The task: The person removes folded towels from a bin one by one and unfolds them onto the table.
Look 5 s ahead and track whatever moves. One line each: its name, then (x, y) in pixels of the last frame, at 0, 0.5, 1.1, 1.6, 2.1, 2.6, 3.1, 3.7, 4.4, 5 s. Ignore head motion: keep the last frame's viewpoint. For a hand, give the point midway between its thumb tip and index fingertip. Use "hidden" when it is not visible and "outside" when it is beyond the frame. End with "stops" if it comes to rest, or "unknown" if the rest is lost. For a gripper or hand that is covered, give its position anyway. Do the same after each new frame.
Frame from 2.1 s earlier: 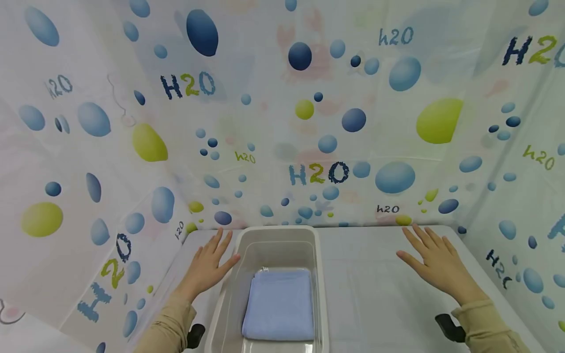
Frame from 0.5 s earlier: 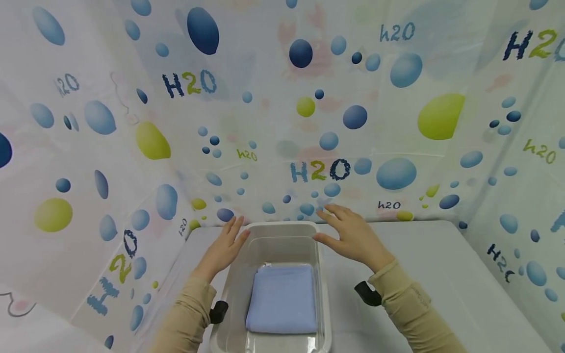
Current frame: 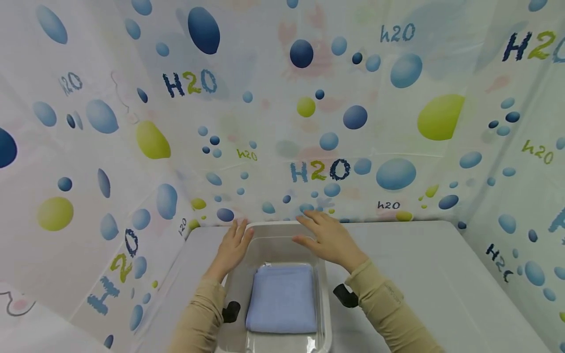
right hand: (289, 228) (272, 222) (262, 219) (259, 225) (259, 238) (258, 255) (260, 266) (264, 272) (265, 279) (262, 280)

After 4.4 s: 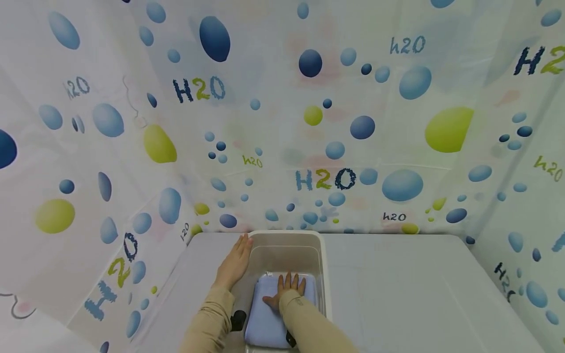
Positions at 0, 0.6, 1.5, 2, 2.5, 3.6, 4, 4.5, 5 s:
light blue towel: (282, 310) (281, 309) (281, 307) (281, 300) (283, 293) (289, 254) (290, 244) (287, 226) (295, 224)
right hand: (266, 288) (264, 289) (258, 284) (254, 279) (255, 273) (270, 228) (278, 209) (284, 192) (297, 187)

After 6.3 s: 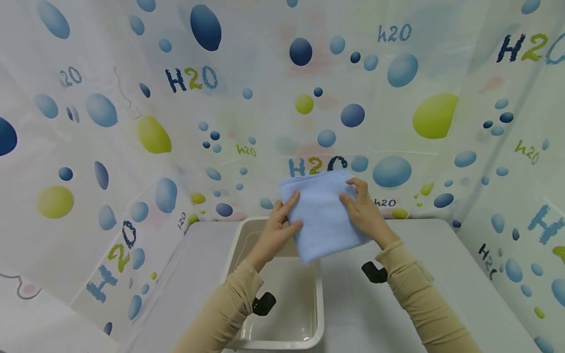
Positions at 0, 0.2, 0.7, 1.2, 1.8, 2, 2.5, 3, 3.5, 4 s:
light blue towel: (323, 214) (334, 216) (354, 228) (359, 231) (375, 234) (379, 237) (388, 248) (392, 261) (393, 271) (391, 275)
left hand: (293, 208) (301, 208) (322, 216) (328, 219) (344, 222) (348, 225) (354, 238) unknown
right hand: (338, 188) (344, 190) (366, 209) (371, 217) (385, 222) (389, 224) (396, 235) (400, 248) (400, 259) (396, 264)

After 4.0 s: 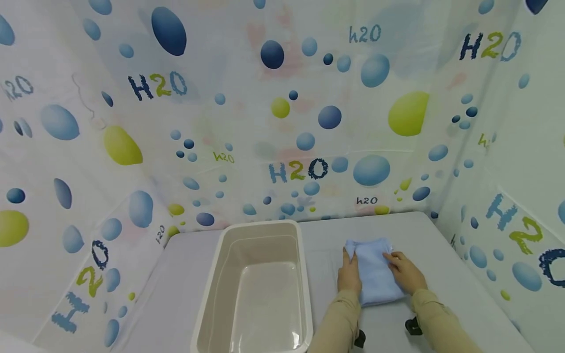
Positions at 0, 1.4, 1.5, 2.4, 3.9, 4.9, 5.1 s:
left hand: (348, 264) (344, 267) (344, 267) (390, 292) (355, 270) (334, 281) (332, 282)
right hand: (379, 260) (381, 263) (381, 263) (391, 260) (391, 273) (404, 272) (409, 272)

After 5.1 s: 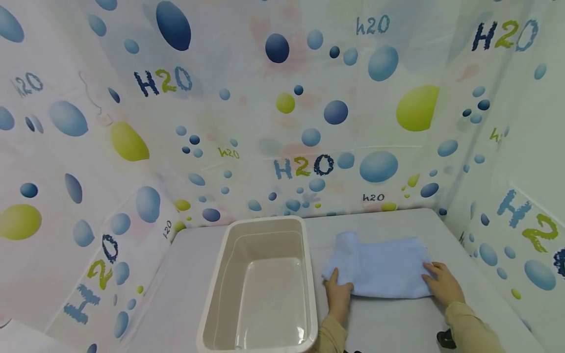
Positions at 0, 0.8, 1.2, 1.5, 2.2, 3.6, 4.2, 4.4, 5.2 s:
light blue towel: (380, 269) (376, 269) (379, 269) (380, 269) (382, 269) (370, 276) stops
left hand: (338, 279) (328, 288) (336, 286) (343, 282) (348, 283) (377, 330) (353, 295) (353, 289) (356, 301)
right hand: (417, 270) (421, 268) (418, 270) (412, 274) (382, 276) (376, 264) (378, 278) (378, 284) (370, 279)

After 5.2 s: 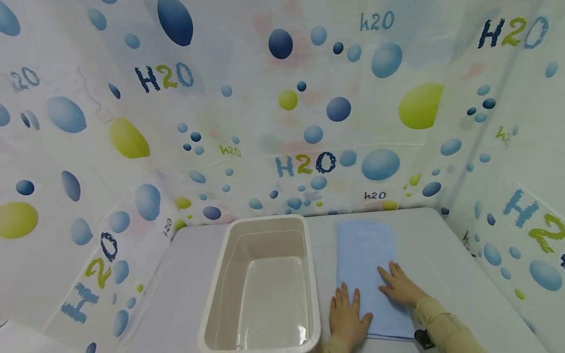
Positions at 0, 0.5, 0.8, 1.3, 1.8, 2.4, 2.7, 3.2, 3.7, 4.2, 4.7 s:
left hand: (358, 300) (361, 307) (359, 309) (357, 315) (356, 316) (349, 307) (344, 301) (342, 300) (337, 295) (346, 302) (346, 304)
right hand: (372, 279) (371, 277) (367, 272) (337, 263) (326, 268) (329, 264) (332, 263) (335, 265) (339, 261) (343, 259) (358, 259)

